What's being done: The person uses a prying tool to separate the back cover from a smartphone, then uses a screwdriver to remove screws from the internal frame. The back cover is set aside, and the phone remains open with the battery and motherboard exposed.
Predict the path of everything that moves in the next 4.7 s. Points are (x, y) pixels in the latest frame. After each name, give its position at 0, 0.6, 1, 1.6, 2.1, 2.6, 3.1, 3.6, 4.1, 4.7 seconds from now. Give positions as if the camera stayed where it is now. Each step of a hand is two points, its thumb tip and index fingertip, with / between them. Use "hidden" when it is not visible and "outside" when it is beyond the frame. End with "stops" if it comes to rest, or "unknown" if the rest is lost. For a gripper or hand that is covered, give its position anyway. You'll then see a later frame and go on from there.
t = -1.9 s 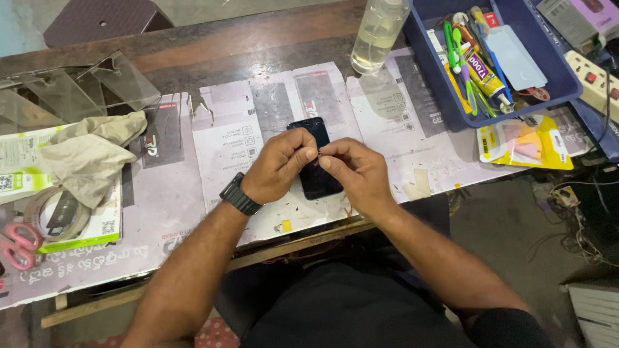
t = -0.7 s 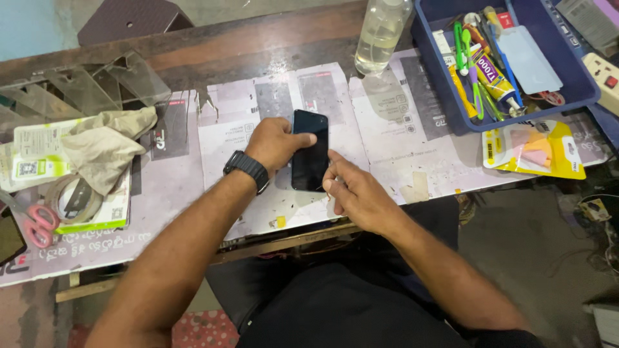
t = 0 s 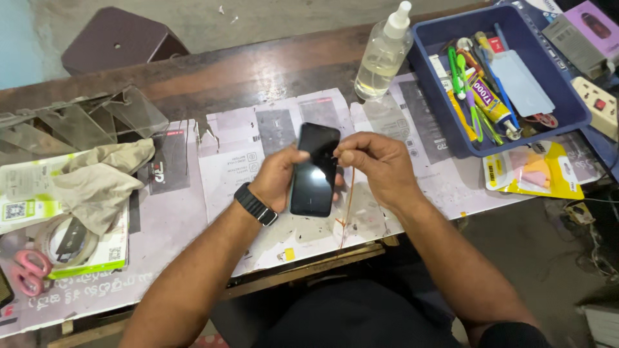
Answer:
black smartphone with teal-blue back: (315, 170) (315, 180) (319, 179) (319, 179) (321, 180) (321, 178) (322, 178) (322, 178) (325, 179) (318, 180)
SIM ejector pin with orange string: (349, 193) (344, 183) (342, 174) (338, 178) (335, 182) (329, 187) (323, 195) (323, 196) (321, 197) (340, 189)
left hand: (307, 151)/(334, 147) (336, 194)/(328, 128) (342, 188)/(318, 126) (345, 183)/(316, 125) (345, 184)/(315, 129) (342, 184)/(313, 127) stops
right hand: (344, 155)/(342, 149) (335, 149)/(336, 139) (335, 144)/(340, 134) (326, 146)/(329, 138) (325, 145)/(328, 137) (320, 145)/(321, 140) (320, 145)/(318, 142) (319, 145)/(319, 141) (322, 143)/(323, 144) (347, 146)/(345, 140)

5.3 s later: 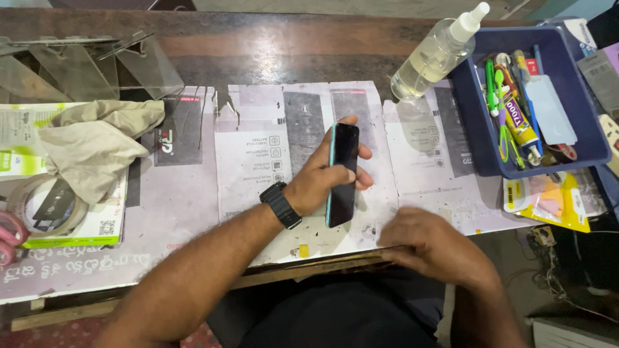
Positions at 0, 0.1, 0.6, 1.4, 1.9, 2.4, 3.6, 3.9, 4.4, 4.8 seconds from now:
black smartphone with teal-blue back: (342, 175) (344, 172) (361, 170) (356, 171) (356, 171) (356, 171) (355, 173) (354, 173) (362, 170) (366, 170)
SIM ejector pin with orange string: (377, 235) (376, 240) (371, 264) stops
left hand: (347, 176)/(354, 119) (344, 170)/(359, 120) (340, 138)/(345, 121) (328, 132)/(323, 124) (327, 133)/(316, 122) (326, 135)/(314, 123) (324, 134)/(313, 122) (323, 135)/(312, 122) (331, 133)/(328, 139) (318, 126)/(317, 134)
right hand: (385, 257)/(384, 246) (383, 231)/(385, 212) (367, 170)/(357, 154) (358, 169)/(352, 153) (359, 168)/(354, 154) (360, 169)/(354, 155) (358, 169)/(351, 155) (358, 169)/(352, 156) (366, 165)/(361, 154) (369, 165)/(365, 155)

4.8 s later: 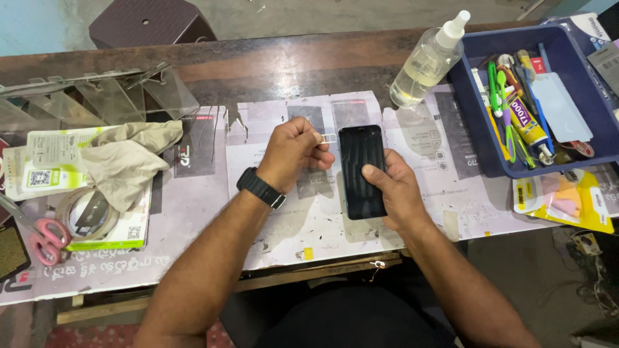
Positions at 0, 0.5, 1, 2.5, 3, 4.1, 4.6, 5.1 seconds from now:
black smartphone with teal-blue back: (365, 172) (360, 171) (356, 174) (365, 182) (366, 177) (370, 193) (368, 197) (365, 195)
small white SIM card tray: (326, 139) (278, 160) (235, 180) (237, 173) stops
left hand: (317, 134)/(317, 140) (258, 168)/(253, 170) (228, 174)/(221, 170) (344, 172)/(334, 163) (340, 165)/(333, 165) (347, 178)/(342, 164) (349, 189)/(339, 167) (347, 184)/(336, 165)
right hand: (367, 167)/(363, 158) (361, 168)/(360, 155) (356, 173)/(355, 159) (361, 210)/(357, 138) (360, 214)/(364, 142) (373, 210)/(343, 159) (371, 207)/(339, 162) (369, 205)/(338, 163)

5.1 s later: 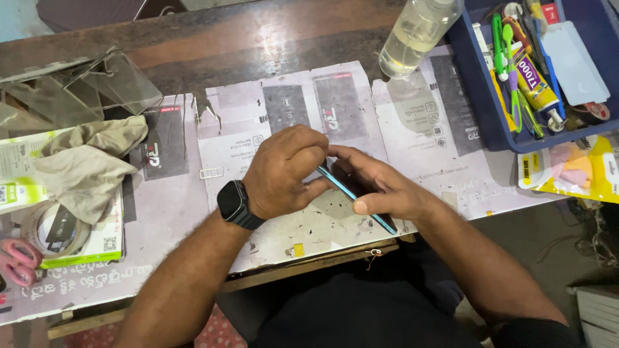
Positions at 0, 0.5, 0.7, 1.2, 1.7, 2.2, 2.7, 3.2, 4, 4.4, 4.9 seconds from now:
left hand: (334, 181)/(318, 163) (331, 180)/(319, 168) (341, 185)/(322, 165) (339, 181)/(327, 167) (345, 185)/(323, 168) (355, 189)/(330, 161) (343, 186)/(324, 164) (345, 190)/(326, 173) (352, 190)/(323, 176) (347, 190)/(327, 173) (366, 208)/(345, 192)
right hand: (359, 207)/(324, 154) (359, 189)/(323, 146) (355, 182)/(321, 144) (352, 177)/(325, 141) (351, 180)/(325, 140) (355, 178)/(323, 137) (353, 204)/(329, 138) (357, 193)/(324, 142) (353, 185)/(321, 145) (353, 182)/(322, 147) (341, 174)/(319, 141)

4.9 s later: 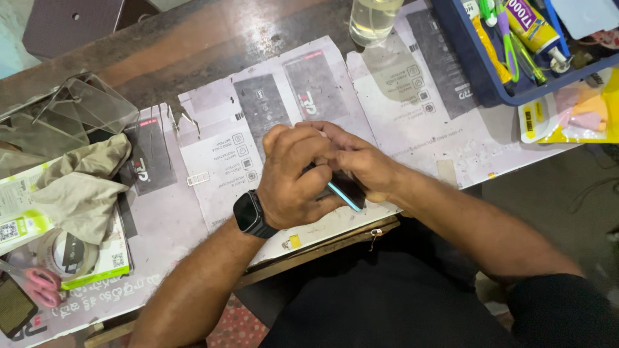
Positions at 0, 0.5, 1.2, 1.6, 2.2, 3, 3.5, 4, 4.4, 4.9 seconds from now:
black smartphone with teal-blue back: (331, 176) (329, 174) (317, 163) (316, 160) (317, 157) (320, 148) (321, 146) (317, 164) (310, 173) (322, 180)
left hand: (352, 194)/(324, 183) (348, 190)/(321, 181) (355, 200)/(339, 194) (354, 197)/(345, 201) (355, 199)/(346, 204) (347, 190)/(346, 208) (348, 195)/(345, 210) (289, 151)/(266, 92) (290, 167)/(284, 114) (309, 208)/(278, 178)
right hand: (323, 162)/(299, 129) (321, 145)/(298, 128) (326, 137)/(297, 124) (327, 132)/(297, 122) (313, 153)/(298, 119) (322, 148)/(312, 112) (324, 146)/(315, 110) (321, 190)/(308, 108) (316, 200)/(300, 114) (332, 211)/(293, 134)

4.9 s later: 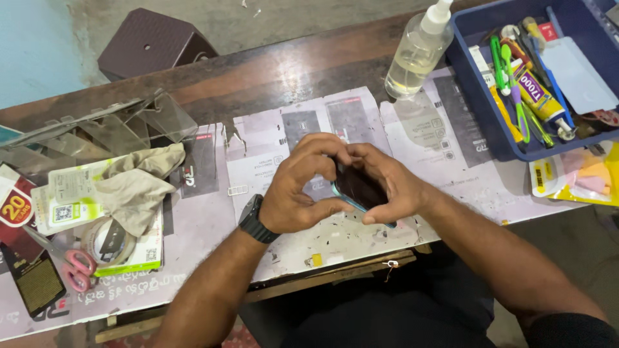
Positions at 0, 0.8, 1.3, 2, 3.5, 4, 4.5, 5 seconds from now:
black smartphone with teal-blue back: (363, 190) (366, 206) (362, 207) (364, 196) (349, 174) (363, 195) (362, 202) (357, 197)
left hand: (352, 211)/(331, 181) (347, 226)/(323, 198) (346, 227)/(316, 193) (347, 191)/(319, 165) (319, 169)/(318, 143) (338, 190)/(325, 170) (350, 200)/(318, 178) (342, 192)/(312, 170)
right hand: (366, 221)/(337, 153) (382, 242)/(336, 181) (385, 241)/(333, 188) (377, 209)/(329, 164) (344, 198)/(342, 134) (368, 209)/(331, 156) (366, 208)/(324, 166) (362, 193)/(320, 169)

